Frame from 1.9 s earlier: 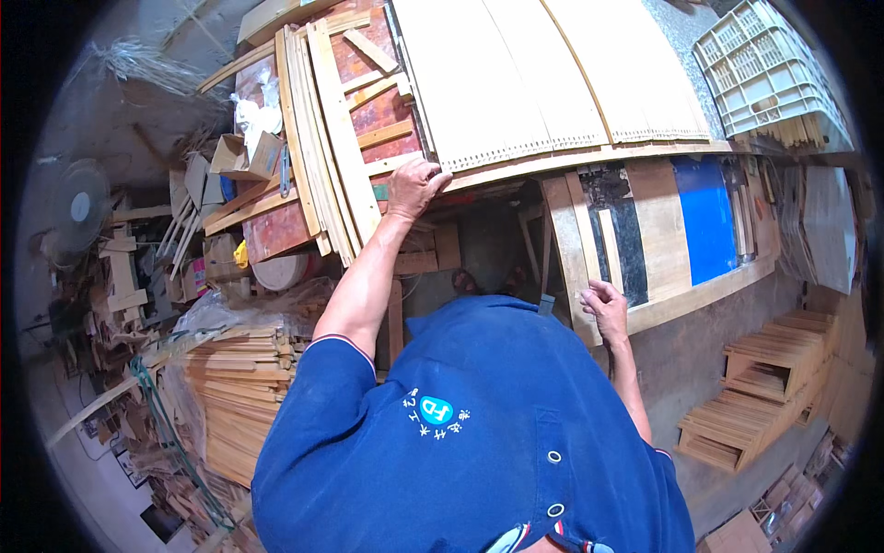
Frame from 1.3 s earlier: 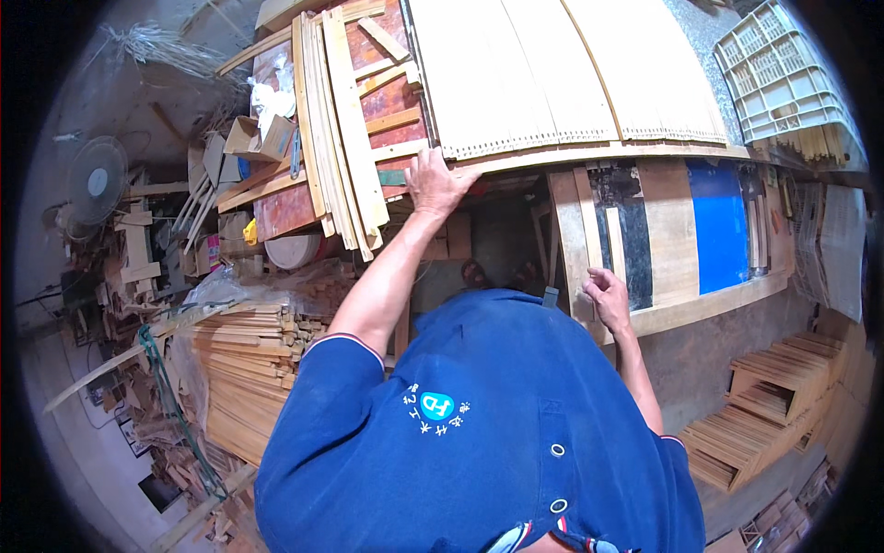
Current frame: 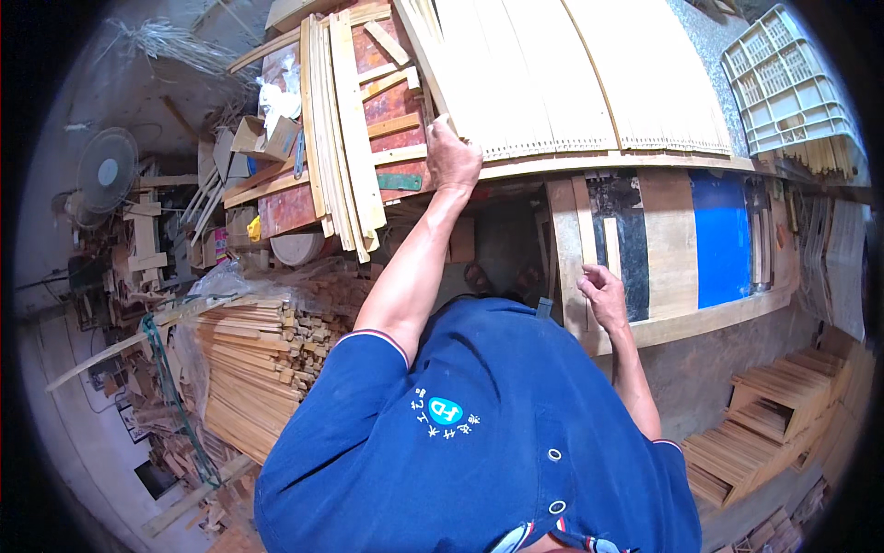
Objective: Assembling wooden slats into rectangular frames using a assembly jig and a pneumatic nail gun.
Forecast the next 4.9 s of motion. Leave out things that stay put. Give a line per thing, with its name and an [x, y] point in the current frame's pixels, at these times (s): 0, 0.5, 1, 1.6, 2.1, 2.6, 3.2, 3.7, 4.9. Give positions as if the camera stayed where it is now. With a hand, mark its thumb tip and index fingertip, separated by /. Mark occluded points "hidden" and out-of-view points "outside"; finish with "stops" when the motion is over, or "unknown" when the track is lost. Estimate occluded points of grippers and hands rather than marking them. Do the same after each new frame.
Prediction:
bunch of long wooden slats: [431, 62] [435, 80] [451, 79] [439, 76] [447, 98] [441, 101] [437, 71] stops
long wooden slat: hidden hidden hidden hidden hidden hidden [424, 80] [591, 72] [700, 299]
left hand: [473, 132]/[447, 117] [463, 148]/[434, 129] [474, 140]/[458, 135] [456, 123]/[467, 139] [465, 189]/[461, 218] [456, 187]/[452, 205] [468, 204]/[475, 225] [569, 124]/[579, 141] [642, 315]/[649, 296]
right hand: [579, 279]/[581, 267] [468, 189]/[479, 174] [456, 190]/[469, 169] [476, 153]/[494, 154] [476, 208]/[489, 187] [492, 216]/[508, 197] [437, 139]/[452, 135] [503, 227]/[549, 200] [702, 294]/[705, 292]

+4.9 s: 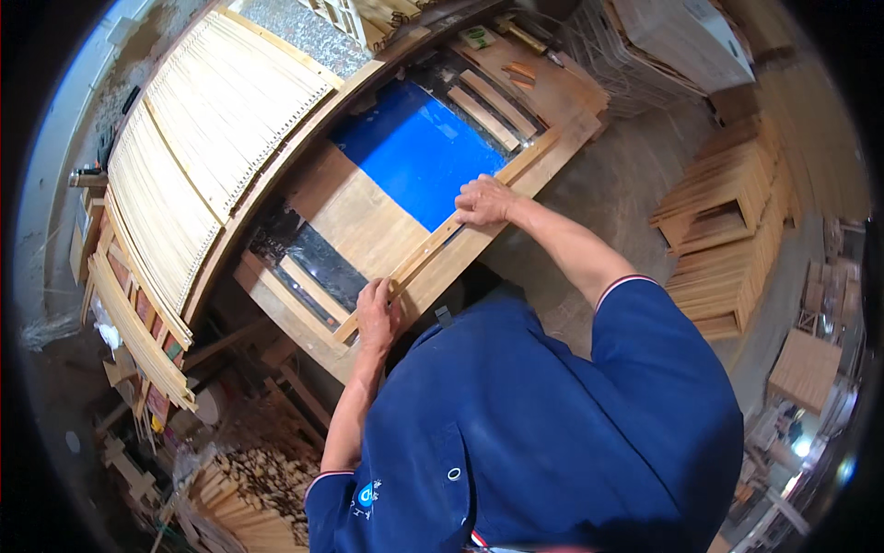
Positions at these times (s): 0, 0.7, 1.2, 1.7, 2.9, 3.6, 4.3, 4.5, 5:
long wooden slat: [445, 232] [443, 235] [356, 175] [325, 173] [343, 152] stops
long wooden slat: hidden hidden hidden hidden [183, 170] [244, 213] [440, 195] [436, 230] [447, 233]
left hand: [397, 298]/[387, 278] [402, 283]/[393, 284] [344, 225]/[321, 218] [275, 240]/[254, 240] [245, 215]/[245, 220] [318, 305]/[310, 301] [389, 258]/[374, 245] [412, 272]/[393, 266] [428, 262]/[411, 261]
right hand: [459, 218]/[468, 210] [458, 220]/[457, 209] [388, 154]/[376, 154] [378, 129]/[372, 123] [420, 174]/[414, 164] [245, 205]/[248, 216] [434, 251]/[428, 242] [431, 211]/[417, 193] [465, 206]/[458, 201]

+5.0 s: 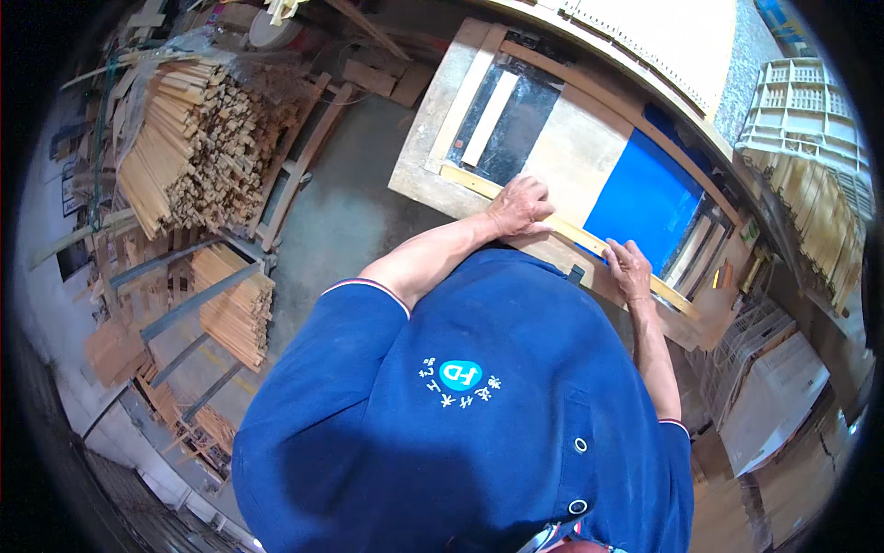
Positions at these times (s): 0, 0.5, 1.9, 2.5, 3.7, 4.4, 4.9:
bundle of short wooden slats: hidden hidden [767, 125] [764, 148] [688, 199] [576, 167] [597, 172]
short wooden slat: hidden hidden hidden hidden hidden [598, 131] [683, 209]
left hand: [552, 231]/[547, 212] [529, 226]/[526, 214] [738, 136]/[739, 141] [746, 130]/[747, 146] [676, 268]/[668, 237] [583, 199]/[578, 208] [510, 173]/[511, 158]
right hand: [607, 251]/[609, 242] [584, 256]/[590, 256] [753, 141]/[762, 164] [754, 175]/[768, 193] [678, 253]/[687, 221] [625, 168]/[629, 165] [677, 244]/[686, 226]

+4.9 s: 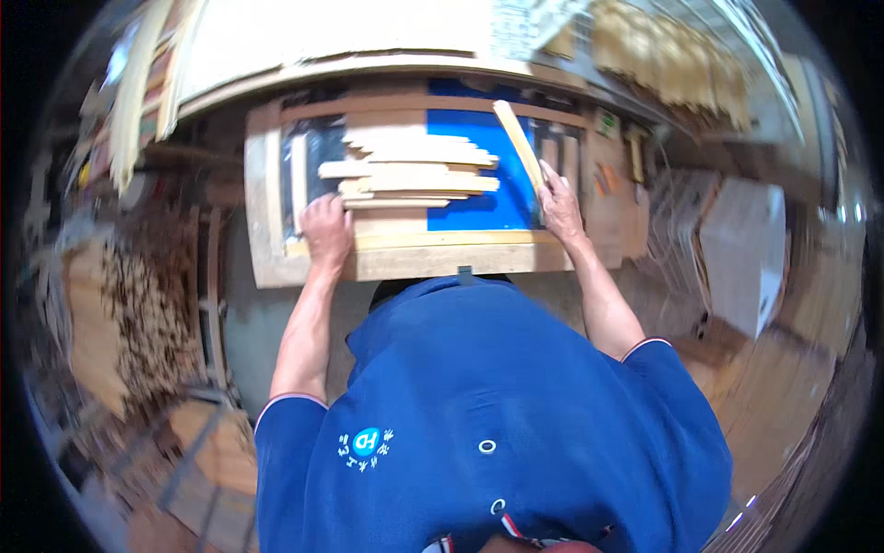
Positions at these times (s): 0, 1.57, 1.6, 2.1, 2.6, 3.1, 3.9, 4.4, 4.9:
short wooden slat: [387, 203] [303, 155] [298, 160] [294, 168] [297, 170] [293, 182] stops
short wooden slat: [522, 149] [587, 181] [579, 176] [568, 172] [571, 174] [568, 184] stops
yellow pneumatic nail gun: [637, 152] [637, 152] [637, 152] [637, 152] [637, 152] [637, 152] [606, 153] [597, 146] [600, 152]
left hand: [350, 212]/[342, 200] [300, 201]/[290, 193] [301, 197]/[291, 189] [306, 193]/[297, 194] [311, 199]/[299, 191] [421, 234]/[417, 224] [440, 235]/[432, 221] stops
right hand: [542, 185]/[542, 163] [569, 210]/[566, 192] [569, 211]/[565, 193] [572, 207]/[567, 187] [573, 208]/[567, 192] [629, 192]/[644, 183] [605, 153]/[609, 155] [591, 148]/[602, 156] [595, 164]/[595, 151]

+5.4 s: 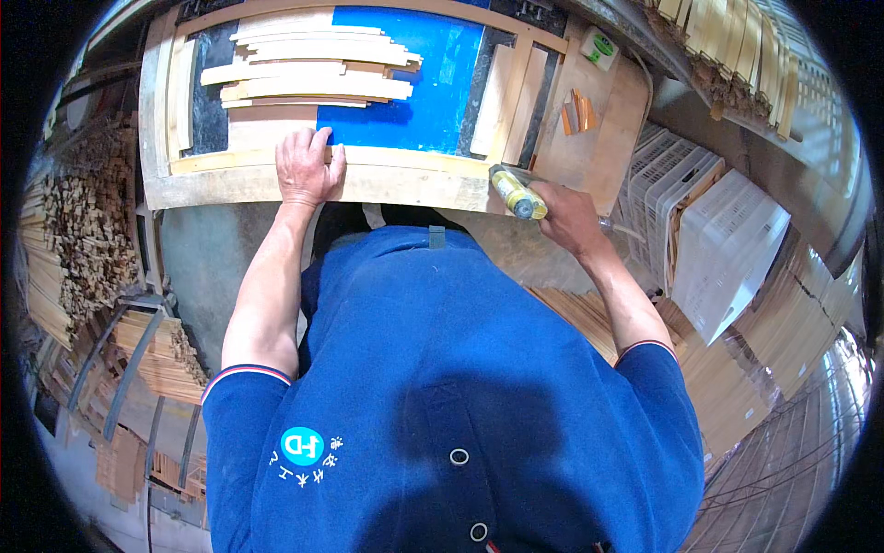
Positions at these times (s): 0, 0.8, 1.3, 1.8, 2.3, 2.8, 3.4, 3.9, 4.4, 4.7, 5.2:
yellow pneumatic nail gun: [522, 196] [461, 107] [173, 21] [182, 17] [164, 56] [167, 160] [162, 168] [513, 79] [624, 108] [629, 119] [629, 119]
left hand: [339, 146]/[329, 131] [342, 150]/[331, 136] [293, 144]/[285, 144] [301, 146]/[292, 145] [305, 145]/[297, 143] [311, 141]/[302, 130] [313, 141]/[305, 134] [293, 150]/[281, 143] [276, 149]/[267, 144] stops
right hand: [542, 209]/[533, 189] [478, 122]/[487, 110] [195, 14]/[222, 3] [206, 8]/outside [199, 36]/[199, 22] [199, 137]/[192, 138] [193, 140]/[187, 138] [515, 110]/[530, 84] [607, 119]/[632, 108] [596, 89]/[609, 72] [396, 13]/[428, 4]

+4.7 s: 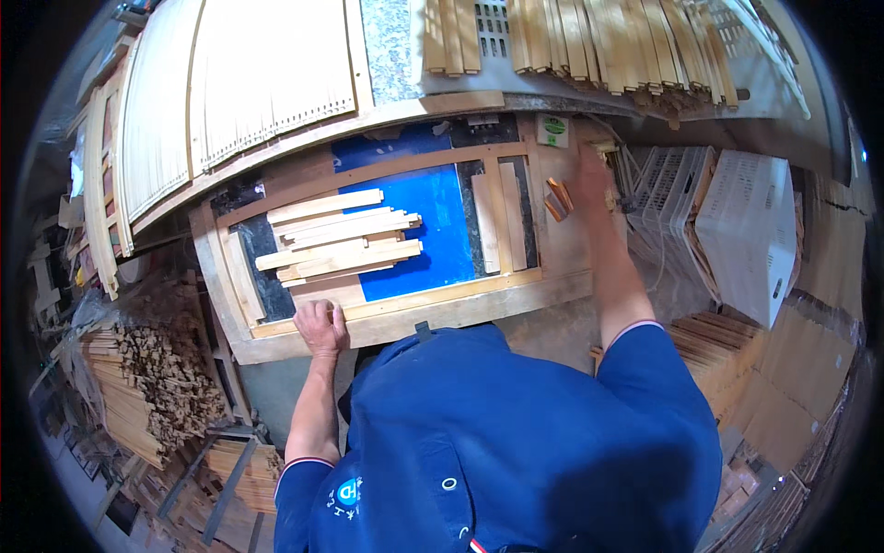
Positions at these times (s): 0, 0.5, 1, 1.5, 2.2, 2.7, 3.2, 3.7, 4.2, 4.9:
rectangular wooden frame: [381, 236] [385, 222] [434, 278] [564, 331] [565, 261] [564, 257] hidden hidden hidden hidden
left hand: [337, 307]/[330, 306] [340, 304]/[326, 301] [356, 341]/[336, 327] [506, 370]/[510, 362] [391, 354]/[390, 343] [386, 357]/[382, 344] [379, 354]/[373, 339] [228, 211]/[208, 203] [243, 151]/[214, 139] [244, 149]/[208, 125]
right hand: [568, 163]/[572, 142] [386, 181]/[406, 158] [553, 330]/[595, 317] [577, 350]/[583, 347] [570, 260]/[570, 256] [570, 259]/[567, 253] [577, 262]/[569, 257] [565, 292]/[563, 289] [508, 353]/[515, 346] [494, 340]/[502, 332]

